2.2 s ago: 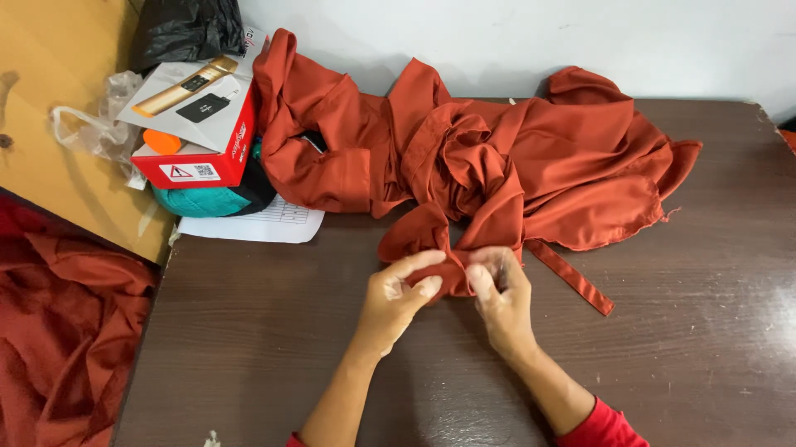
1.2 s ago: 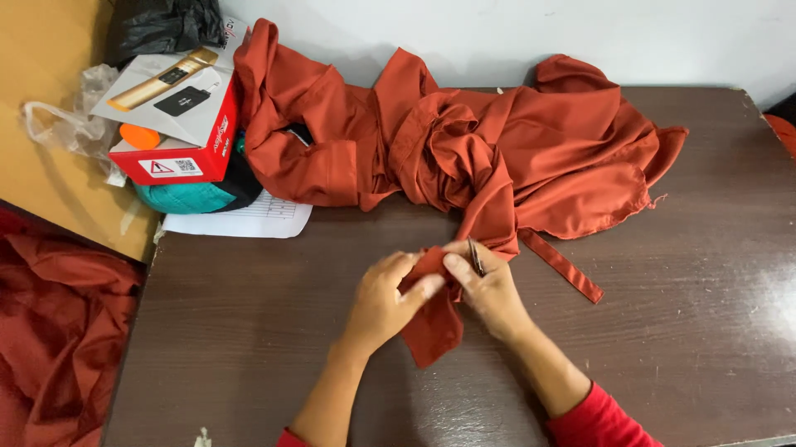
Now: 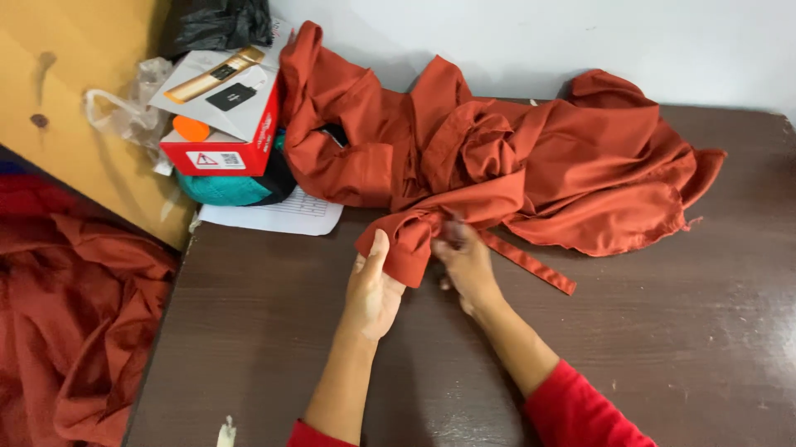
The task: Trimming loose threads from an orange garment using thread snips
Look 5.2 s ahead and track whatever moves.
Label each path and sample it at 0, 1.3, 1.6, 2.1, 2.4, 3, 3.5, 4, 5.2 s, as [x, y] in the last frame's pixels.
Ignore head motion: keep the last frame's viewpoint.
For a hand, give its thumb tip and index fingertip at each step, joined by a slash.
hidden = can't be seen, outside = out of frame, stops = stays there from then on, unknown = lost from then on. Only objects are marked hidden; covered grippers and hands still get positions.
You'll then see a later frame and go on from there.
metal thread snips: [458, 232] [490, 263] [446, 275] [467, 262] [442, 328] [476, 276] [466, 288] [470, 295] [463, 300]
left hand: [382, 230]/[397, 216] [394, 235]/[393, 216] [381, 231]/[380, 216] [367, 228]/[375, 220] [378, 231]/[388, 220] [398, 245]/[404, 234] [407, 244]/[418, 243] [394, 239]/[409, 230] [407, 252]/[414, 248]
right hand: [433, 240]/[437, 228] [466, 260]/[460, 254] [434, 282]/[433, 263] [443, 264]/[436, 264] [440, 331]/[439, 301] [444, 268]/[439, 263] [440, 275]/[436, 274] [435, 290]/[438, 292] [439, 292]/[435, 289]

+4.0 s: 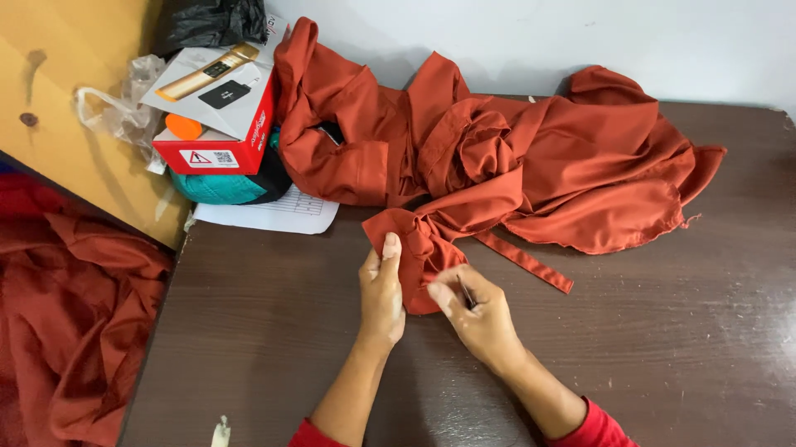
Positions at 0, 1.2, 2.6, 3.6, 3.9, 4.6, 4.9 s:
metal thread snips: [466, 293] [459, 298] [434, 290] [467, 293] [461, 292] [475, 285] [495, 277]
left hand: [390, 237]/[405, 228] [404, 250]/[411, 246] [394, 232]/[404, 234] [410, 242]/[407, 230] [393, 238]/[395, 229] [420, 250]/[424, 241] [434, 259]/[439, 253]
right hand: [431, 288]/[434, 290] [435, 290]/[432, 287] [425, 295]/[428, 282] [429, 292]/[446, 279] [429, 292]/[427, 293] [443, 280]/[439, 282] [461, 265]/[458, 263]

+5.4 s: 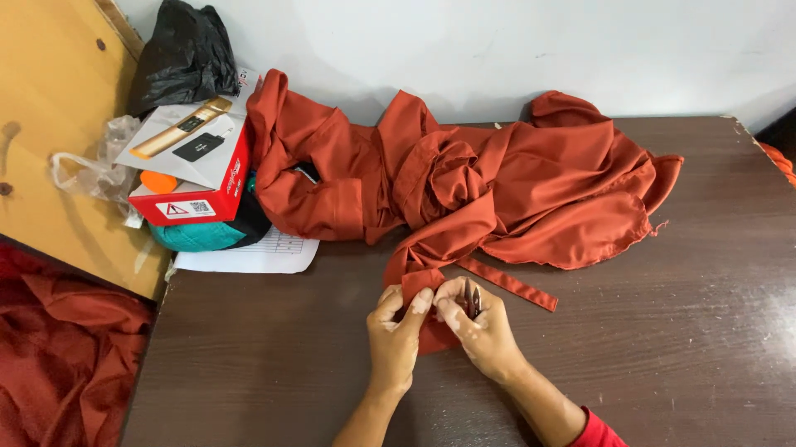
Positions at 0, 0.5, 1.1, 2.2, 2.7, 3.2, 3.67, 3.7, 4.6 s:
metal thread snips: [473, 300] [456, 296] [447, 304] [455, 286] [474, 282] [486, 275] [475, 282] [474, 282] [470, 303]
left hand: [427, 293]/[434, 294] [400, 283]/[411, 285] [411, 290]/[422, 295] [370, 275]/[377, 266] [352, 269]/[363, 263] [397, 277]/[420, 284] [387, 279]/[403, 270] [397, 286]/[405, 276] [432, 301]/[430, 283]
right hand: [440, 299]/[438, 306] [447, 301]/[443, 302] [437, 307]/[446, 306] [436, 300]/[447, 279] [446, 285]/[436, 281] [458, 270]/[455, 268] [454, 275]/[453, 281] [453, 276]/[452, 283] [440, 289]/[439, 285]

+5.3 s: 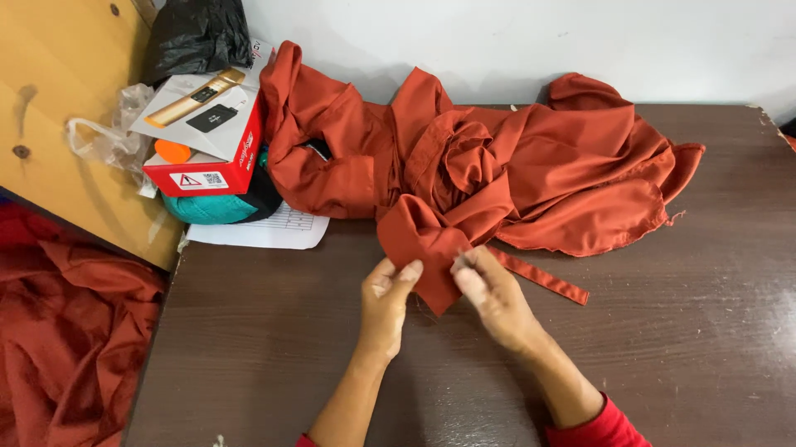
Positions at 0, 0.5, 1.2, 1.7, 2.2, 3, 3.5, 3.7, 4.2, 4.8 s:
metal thread snips: [465, 264] [456, 275] [461, 276] [463, 276] [480, 276] [520, 266] [497, 316] [523, 260] [509, 269] [532, 261]
left hand: [421, 263]/[423, 249] [434, 266]/[435, 252] [446, 271]/[440, 259] [445, 276]/[438, 257] [456, 284]/[450, 265] [428, 266]/[427, 251] [422, 270]/[426, 257] [399, 259]/[403, 246] [451, 288]/[437, 259] [384, 277]/[385, 270]
right hand: [460, 273]/[452, 269] [443, 279]/[449, 268] [445, 276]/[452, 270] [447, 277]/[454, 270] [453, 267]/[461, 267] [497, 256]/[488, 263] [490, 294]/[493, 336] [497, 246]/[482, 273] [475, 263]/[473, 270] [495, 262]/[488, 267]

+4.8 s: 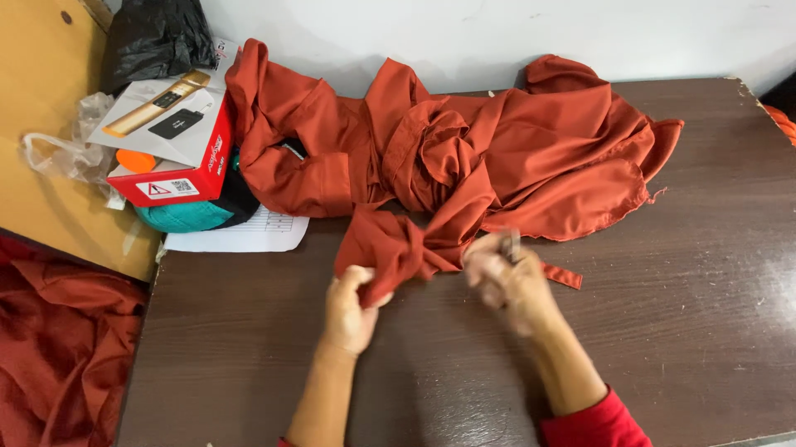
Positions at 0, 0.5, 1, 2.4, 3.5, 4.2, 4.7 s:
orange garment: [448, 163] [450, 166] [448, 159] [432, 182] [419, 194] [428, 189] [427, 191]
metal thread snips: [511, 250] [517, 243] [539, 231] [554, 260] [436, 302] [438, 265] [461, 255]
left hand: [368, 274]/[369, 267] [338, 283]/[339, 275] [177, 265]/[169, 271] [382, 264]/[392, 246] [381, 270]/[389, 265] [405, 259]/[401, 254] [425, 273]/[421, 259]
right hand: [474, 253]/[468, 258] [497, 241]/[490, 238] [528, 231]/[524, 220] [540, 268]/[535, 268] [409, 300]/[404, 293] [414, 261]/[412, 255] [435, 260]/[433, 265]

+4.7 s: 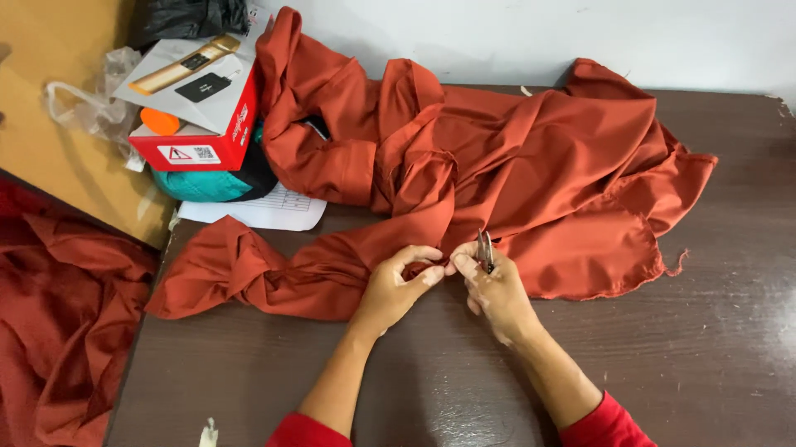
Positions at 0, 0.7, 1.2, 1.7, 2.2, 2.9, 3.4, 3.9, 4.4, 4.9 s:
orange garment: [456, 185] [457, 186] [459, 186] [458, 186] [459, 187] [464, 190] [465, 190] [453, 189] [435, 183] [435, 190]
metal thread snips: [485, 255] [473, 265] [460, 271] [476, 310] [506, 267] [498, 276] [489, 342] [547, 262] [563, 259] [539, 262]
left hand: [446, 270]/[443, 255] [429, 258]/[433, 250] [437, 259]/[439, 251] [428, 260]/[430, 250] [424, 263]/[430, 260] [451, 263]/[451, 260] [445, 264]/[453, 269] [400, 240]/[403, 238] [398, 237]/[398, 211] [489, 349]/[488, 340]
right hand: [457, 257]/[454, 262] [457, 274]/[467, 255] [447, 276]/[454, 261] [455, 337]/[446, 310] [477, 263]/[482, 268] [465, 284]/[476, 266] [466, 362]/[475, 364] [524, 265]/[516, 251] [538, 254]/[531, 246] [519, 264]/[513, 263]

